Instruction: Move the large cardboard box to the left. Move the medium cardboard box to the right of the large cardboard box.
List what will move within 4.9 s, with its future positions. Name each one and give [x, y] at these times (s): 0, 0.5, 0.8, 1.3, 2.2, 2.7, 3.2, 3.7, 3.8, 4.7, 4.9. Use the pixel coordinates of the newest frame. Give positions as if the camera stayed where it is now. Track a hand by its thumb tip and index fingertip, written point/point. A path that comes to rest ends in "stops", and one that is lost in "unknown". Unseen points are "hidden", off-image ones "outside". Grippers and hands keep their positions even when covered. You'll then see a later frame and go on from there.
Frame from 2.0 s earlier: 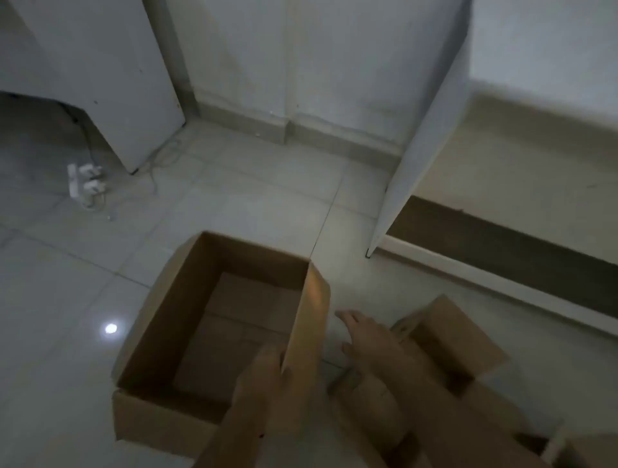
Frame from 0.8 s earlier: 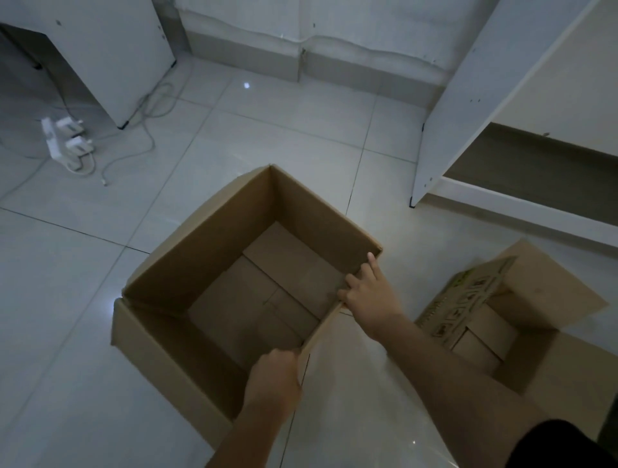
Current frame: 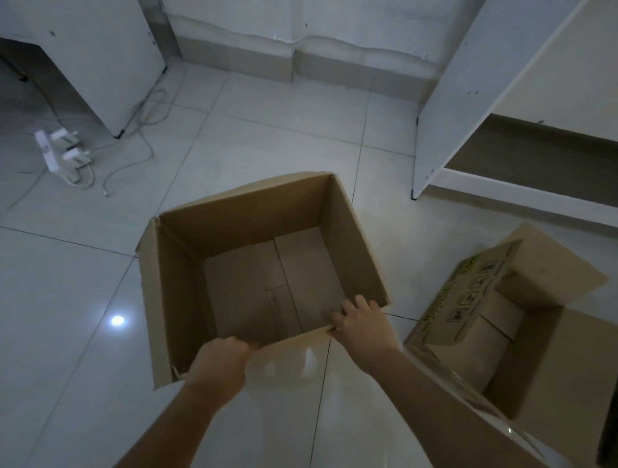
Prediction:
large plain cardboard box: [263, 275] [247, 258] [244, 255] [241, 267] [246, 260] stops
medium cardboard box with black print: [512, 333] [512, 333] [512, 333] [512, 333] [512, 333] [502, 335] [485, 340] [456, 328] [451, 328] [451, 324] [452, 323]
left hand: [243, 357]/[251, 350] [192, 325]/[211, 323] [181, 312]/[203, 309] [226, 328]/[239, 284] [512, 422]/[528, 386] [491, 417]/[499, 399] [433, 383]/[439, 373] [386, 328]/[390, 326] [379, 322]/[384, 318] [423, 327]/[425, 321] [491, 357]/[499, 347]
right hand: [333, 326]/[336, 315] [331, 331]/[342, 330] [314, 342]/[326, 339] [322, 362]/[329, 307] [617, 402]/[580, 361] [599, 395]/[559, 362] [555, 421]/[527, 381] [485, 404]/[474, 371] [473, 402]/[465, 367] [487, 406]/[485, 358] [556, 423]/[549, 376]

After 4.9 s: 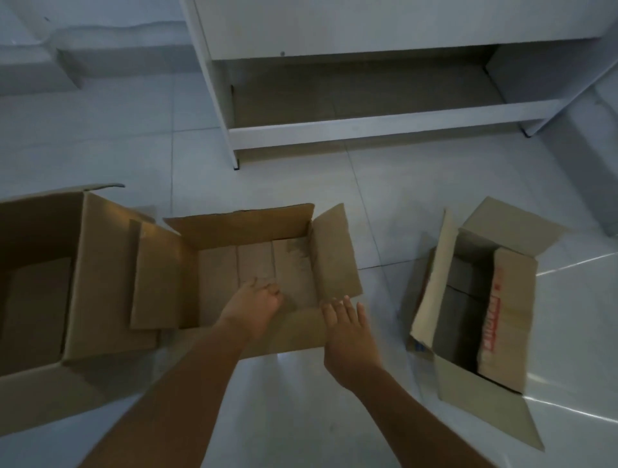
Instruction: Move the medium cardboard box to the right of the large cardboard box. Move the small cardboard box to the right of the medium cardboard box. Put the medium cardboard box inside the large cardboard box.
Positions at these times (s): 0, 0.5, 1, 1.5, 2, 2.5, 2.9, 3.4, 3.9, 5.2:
medium cardboard box with black print: [251, 280] [251, 280] [251, 280] [251, 280] [251, 280] [251, 280] [251, 280] [251, 280] [251, 280] [230, 254]
small cardboard box with red fragile tape: [478, 309] [458, 308] [438, 304] [431, 298] [429, 279] [423, 261] [418, 264] [423, 260] [453, 261] [453, 261]
left hand: [265, 303]/[282, 288] [431, 330]/[440, 307] [482, 442]/[487, 365] [453, 377]/[466, 355] [401, 321]/[408, 307] [392, 298]/[405, 283] [381, 289]/[391, 277] [378, 287]/[399, 258] [278, 288]/[277, 249] [121, 287]/[123, 263]
right hand: [333, 339]/[324, 298] [494, 320]/[470, 297] [505, 338]/[472, 313] [506, 334]/[485, 315] [481, 323]/[480, 313] [462, 304]/[466, 304] [467, 335]/[451, 314] [433, 326]/[430, 300] [370, 298]/[371, 278] [335, 253]/[342, 231]

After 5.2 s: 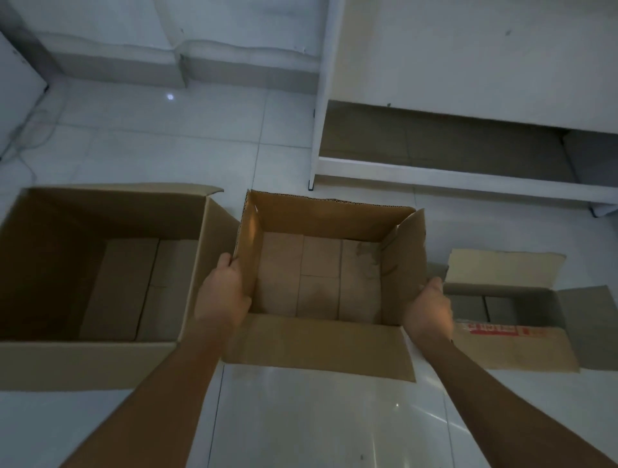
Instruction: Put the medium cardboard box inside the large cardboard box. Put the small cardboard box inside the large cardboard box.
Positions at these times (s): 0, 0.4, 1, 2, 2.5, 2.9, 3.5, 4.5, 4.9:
medium cardboard box with black print: [326, 282] [270, 215] [36, 233] [108, 276] [118, 282] stops
small cardboard box with red fragile tape: [512, 314] [512, 314] [512, 314] [512, 314] [512, 314] [512, 314] [512, 314] [512, 314] [471, 319]
left hand: [241, 293]/[243, 272] [131, 225]/[129, 185] outside outside [0, 302]/[5, 262] [47, 280]/[49, 235] [263, 303]/[267, 256] [486, 327]/[459, 296] [452, 327]/[424, 306]
right hand: [424, 306]/[431, 286] [399, 238]/[406, 223] [183, 227]/[191, 209] [180, 288]/[179, 250] [182, 303]/[189, 266] [153, 281]/[176, 251] [330, 308]/[361, 274] [616, 346]/outside [606, 343]/outside

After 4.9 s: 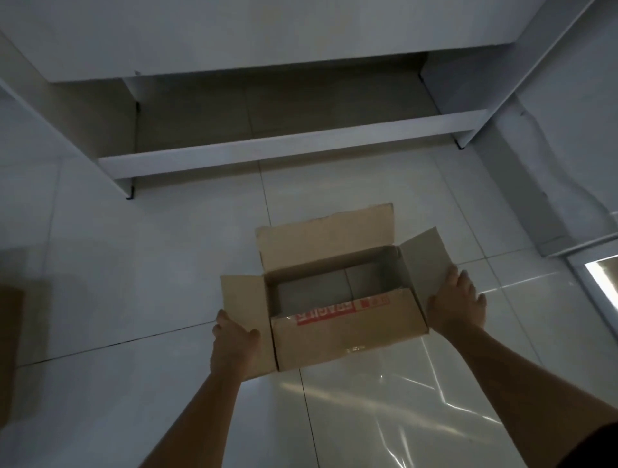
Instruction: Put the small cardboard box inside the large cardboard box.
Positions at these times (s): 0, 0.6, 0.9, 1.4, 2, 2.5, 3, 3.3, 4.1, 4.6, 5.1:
large plain cardboard box: [10, 347] [10, 347] [10, 347] [10, 347] [10, 347] [10, 347] [10, 347] [10, 347] outside outside outside
small cardboard box with red fragile tape: [338, 299] [331, 303] [318, 301] [186, 296] outside outside outside outside outside outside outside
left hand: [254, 332]/[225, 314] [242, 327]/[226, 312] [169, 348]/[151, 327] outside unknown
right hand: [432, 298]/[456, 269] [420, 305]/[429, 289] [431, 308]/[436, 283] [235, 338]/[237, 306] outside outside outside outside outside outside outside

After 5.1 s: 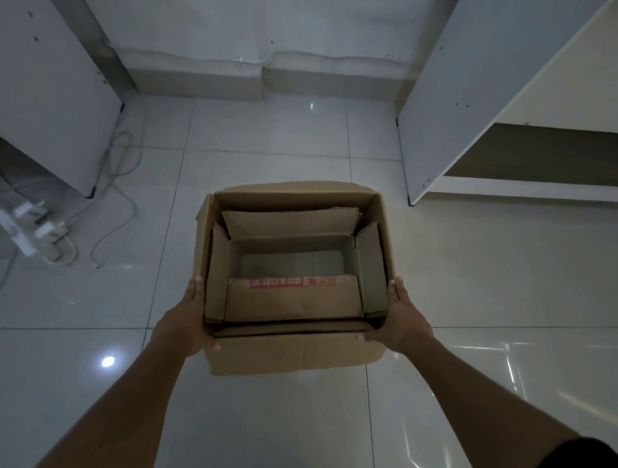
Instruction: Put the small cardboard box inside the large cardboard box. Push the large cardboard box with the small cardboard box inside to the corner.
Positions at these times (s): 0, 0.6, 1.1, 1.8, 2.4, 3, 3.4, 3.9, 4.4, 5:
large plain cardboard box: [295, 277] [292, 266] [298, 263] [317, 284] [329, 285] [350, 274] [357, 242] [363, 183] [367, 143] [373, 107]
medium cardboard box with black print: [293, 309] [293, 293] [304, 295] [338, 301] [367, 298] [390, 281] [396, 243] [397, 177] [396, 131] [401, 95]
small cardboard box with red fragile tape: [293, 270] [294, 254] [296, 259] [319, 275] [334, 280] [361, 271] [365, 235] [369, 169] [371, 124] [378, 87]
left hand: [222, 346]/[195, 271] [195, 336]/[210, 262] [210, 321]/[219, 285] [245, 319]/[243, 295] [281, 340]/[270, 315] [298, 343]/[274, 282] [316, 305]/[287, 254] [328, 229]/[304, 199] [337, 176]/[316, 152] [347, 133]/[327, 112]
right hand: [357, 337]/[394, 276] [349, 314]/[368, 253] [314, 323]/[303, 322] [348, 340]/[343, 325] [341, 381]/[337, 374] [406, 355]/[432, 301] [420, 303]/[436, 252] [419, 231]/[435, 185] [422, 180]/[434, 139] [427, 136]/[437, 99]

